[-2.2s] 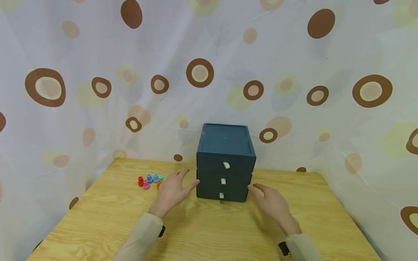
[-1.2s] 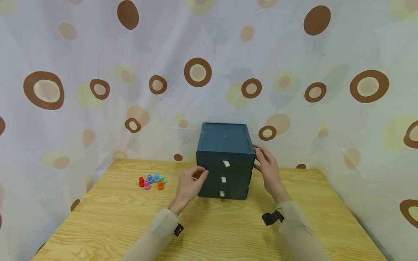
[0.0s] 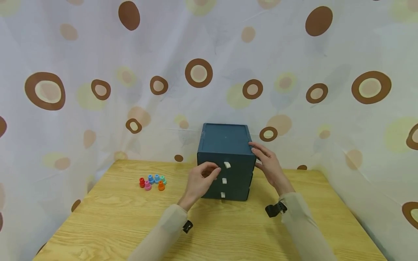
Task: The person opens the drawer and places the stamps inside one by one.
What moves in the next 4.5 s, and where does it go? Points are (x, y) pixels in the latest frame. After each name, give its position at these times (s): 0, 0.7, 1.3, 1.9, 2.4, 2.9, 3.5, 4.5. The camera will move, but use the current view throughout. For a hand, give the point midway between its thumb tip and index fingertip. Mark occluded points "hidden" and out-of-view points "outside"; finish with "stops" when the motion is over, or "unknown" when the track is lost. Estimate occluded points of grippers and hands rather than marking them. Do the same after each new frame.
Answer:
dark blue drawer with white tab: (226, 163) (226, 163) (226, 163) (226, 164) (226, 165) (226, 170) (227, 175) (228, 184)
left hand: (225, 168) (227, 166) (231, 165) (234, 164) (233, 167) (233, 173) (234, 177) (234, 187)

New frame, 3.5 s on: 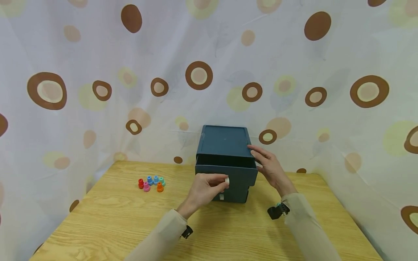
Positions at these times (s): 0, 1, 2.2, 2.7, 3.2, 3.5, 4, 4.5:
dark blue drawer with white tab: (226, 176) (226, 185) stops
left hand: (233, 179) (233, 188) (232, 192) (216, 190) (198, 183) (192, 180) (176, 174) (164, 169)

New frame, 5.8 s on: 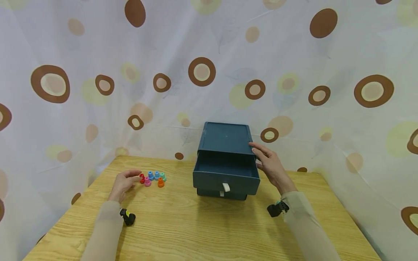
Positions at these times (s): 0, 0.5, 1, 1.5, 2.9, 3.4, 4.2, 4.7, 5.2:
red stamp: (142, 178) (142, 178) (142, 179) (140, 178) (153, 158) (162, 155) (186, 154) (198, 153) (209, 153)
left hand: (149, 172) (151, 175) (151, 177) (150, 174) (163, 156) (170, 153) (192, 153) (204, 152) (216, 153)

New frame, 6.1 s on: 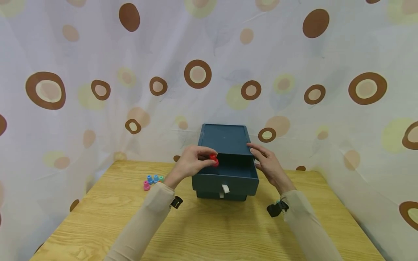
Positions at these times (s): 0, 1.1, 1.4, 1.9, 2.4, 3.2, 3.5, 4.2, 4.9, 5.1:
left hand: (221, 158) (222, 163) (221, 163) (220, 159) (215, 152) (202, 153) (195, 153) (176, 157) (163, 162) (160, 164)

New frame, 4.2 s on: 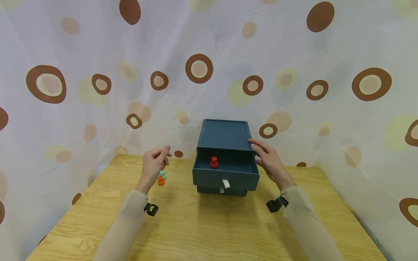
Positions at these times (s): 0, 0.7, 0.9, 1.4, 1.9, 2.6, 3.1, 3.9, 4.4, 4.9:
pink stamp: (147, 181) (147, 181) (147, 181) (147, 181) (147, 181) (147, 181) (147, 182) (147, 181) (147, 176) (151, 172)
left hand: (177, 152) (164, 157) (160, 159) (155, 167) (154, 171) (156, 176) (157, 178) (158, 178) (156, 172) (160, 167)

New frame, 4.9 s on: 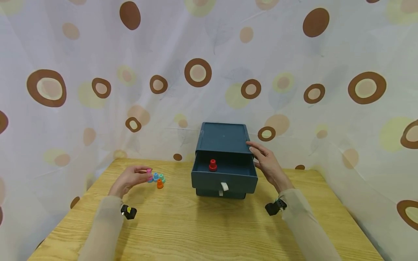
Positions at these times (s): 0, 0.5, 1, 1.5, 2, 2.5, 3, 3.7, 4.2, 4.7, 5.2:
pink stamp: (150, 174) (153, 166) (156, 156) (166, 152) (172, 148) (185, 146) (196, 147) (209, 148) (218, 153) (220, 154) (222, 155)
left hand: (159, 169) (163, 163) (165, 152) (175, 148) (181, 145) (192, 142) (203, 143) (214, 144) (224, 149) (226, 151) (228, 152)

